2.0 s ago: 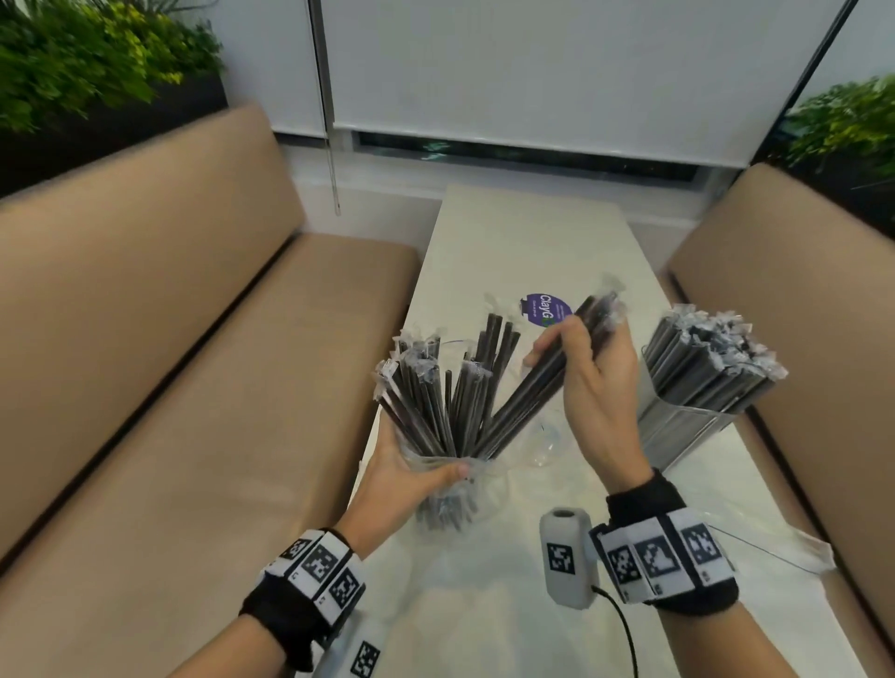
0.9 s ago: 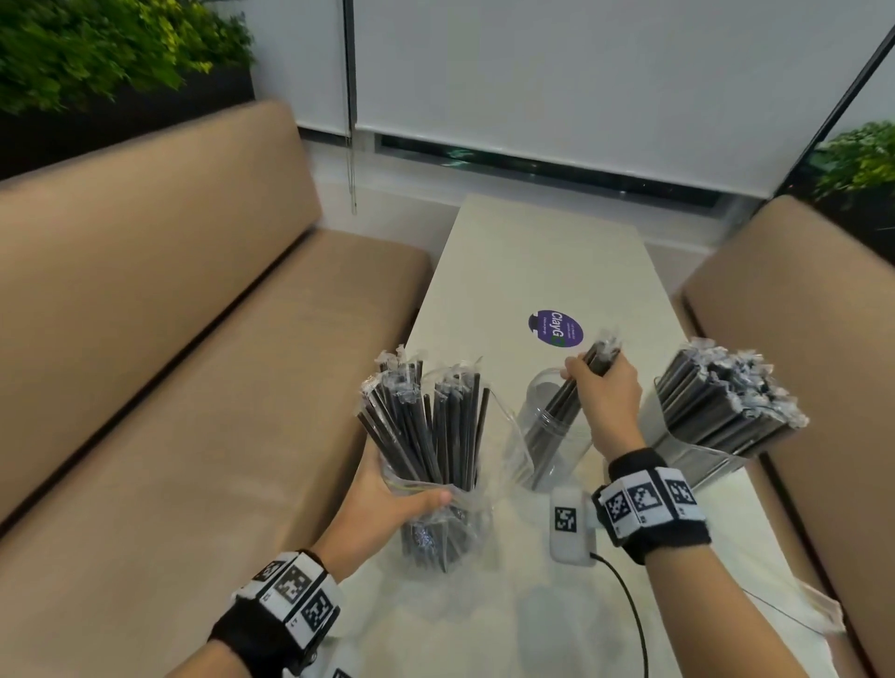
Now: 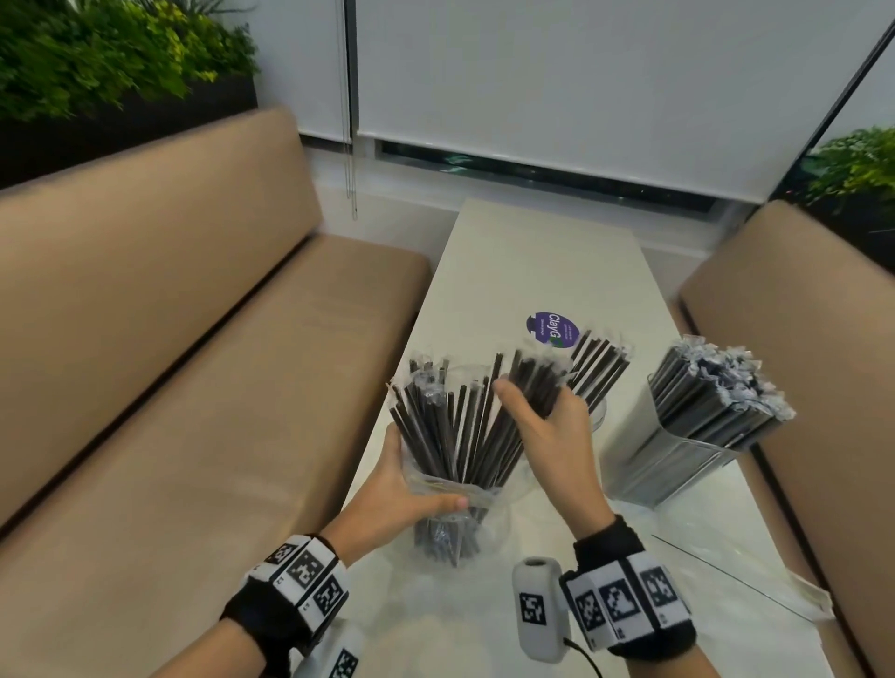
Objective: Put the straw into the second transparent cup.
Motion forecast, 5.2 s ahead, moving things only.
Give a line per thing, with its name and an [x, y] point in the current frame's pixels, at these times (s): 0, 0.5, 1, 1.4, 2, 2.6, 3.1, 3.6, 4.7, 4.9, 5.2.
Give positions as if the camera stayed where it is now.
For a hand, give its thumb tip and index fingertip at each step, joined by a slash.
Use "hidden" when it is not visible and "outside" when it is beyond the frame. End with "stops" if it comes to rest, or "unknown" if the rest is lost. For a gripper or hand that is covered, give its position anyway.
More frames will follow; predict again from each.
clear plastic straw bag: [453, 514] [456, 492] [458, 480] [458, 483] [448, 495] [456, 492] [458, 480] [458, 502] [466, 486] stops
bunch of wrapped black straws: [510, 426] [567, 379] [633, 321] [568, 388] [585, 378] [585, 378] hidden hidden hidden hidden hidden
bunch of wrapped black straws: hidden hidden hidden hidden hidden [504, 423] [600, 340] [539, 405] [716, 264] [672, 277] [603, 344]
left hand: [466, 503]/[429, 415] [454, 490]/[438, 400] [444, 490]/[420, 403] [443, 493]/[418, 410] [440, 499]/[438, 416] [450, 495]/[441, 412] [454, 487]/[448, 411] [464, 500]/[434, 417] [451, 498]/[445, 435] stops
right hand: [498, 381]/[504, 397] [587, 303]/[560, 333] [664, 249]/[685, 246] [553, 349]/[577, 342] [467, 423]/[511, 376] [499, 385]/[502, 376] [637, 265]/[613, 276] [536, 354]/[522, 369] [777, 170]/[811, 160] [679, 231]/[699, 215] [598, 316]/[616, 307]

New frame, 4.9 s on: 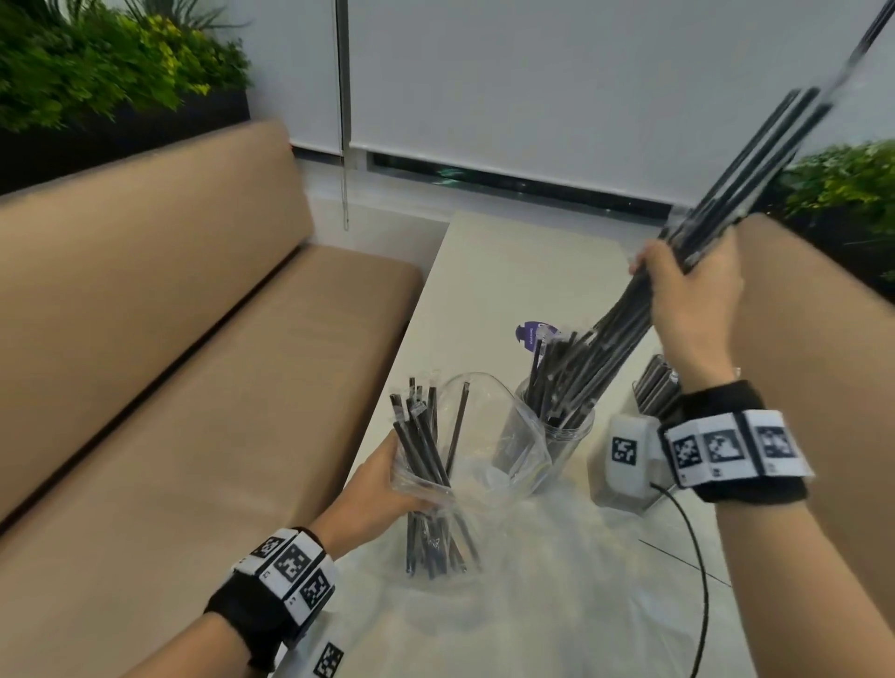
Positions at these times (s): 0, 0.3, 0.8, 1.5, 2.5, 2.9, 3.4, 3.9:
clear plastic straw bag: [454, 496] [456, 495] [456, 494] [447, 493] [462, 488] [488, 546] [457, 572] [457, 572]
bunch of wrapped black straws: [650, 287] [587, 352] hidden hidden hidden hidden hidden hidden
bunch of wrapped black straws: [428, 475] [427, 477] [427, 476] [432, 463] [495, 455] [663, 302] [611, 351] hidden
left hand: [440, 504]/[433, 447] [438, 506]/[431, 447] [442, 506]/[433, 438] [433, 499]/[445, 442] [471, 480]/[426, 471] [452, 515]/[434, 500] [302, 510]/[286, 501] unknown
right hand: [656, 243]/[674, 228] [582, 325]/[599, 316] [605, 317]/[647, 265] [430, 454]/[458, 405] [495, 418]/[506, 431] [677, 249]/[679, 246] [626, 299]/[664, 277] unknown

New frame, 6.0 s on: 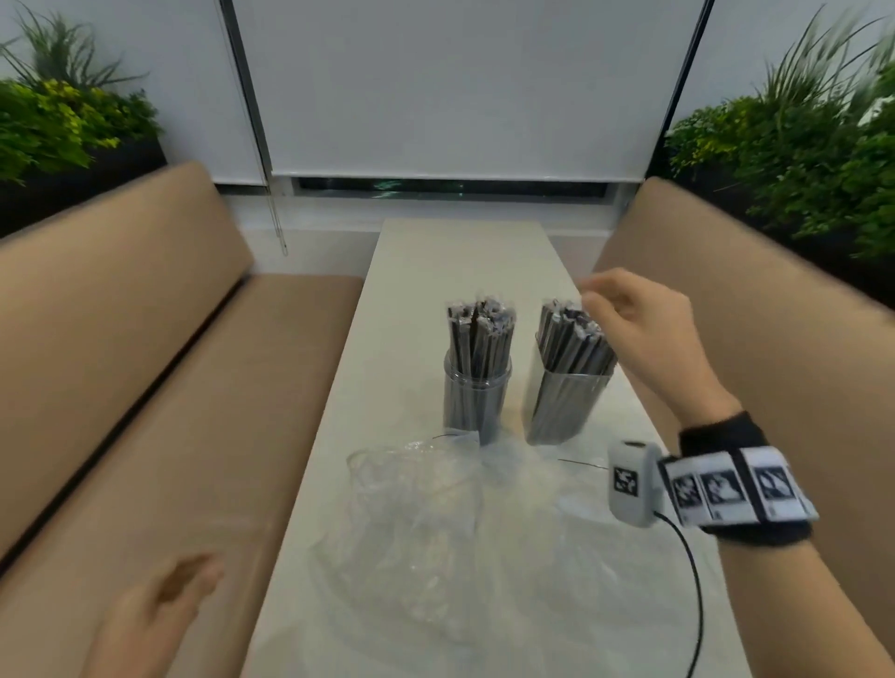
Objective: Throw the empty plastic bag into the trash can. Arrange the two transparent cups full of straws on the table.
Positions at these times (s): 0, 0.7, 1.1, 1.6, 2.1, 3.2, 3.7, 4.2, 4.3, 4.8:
clear plastic straw bag: [413, 524] [413, 524] [475, 457] [421, 511] [427, 540] hidden hidden hidden hidden outside
empty clear zip bag: [601, 524] [700, 479] [582, 471] [431, 502] [421, 542] hidden hidden hidden hidden outside

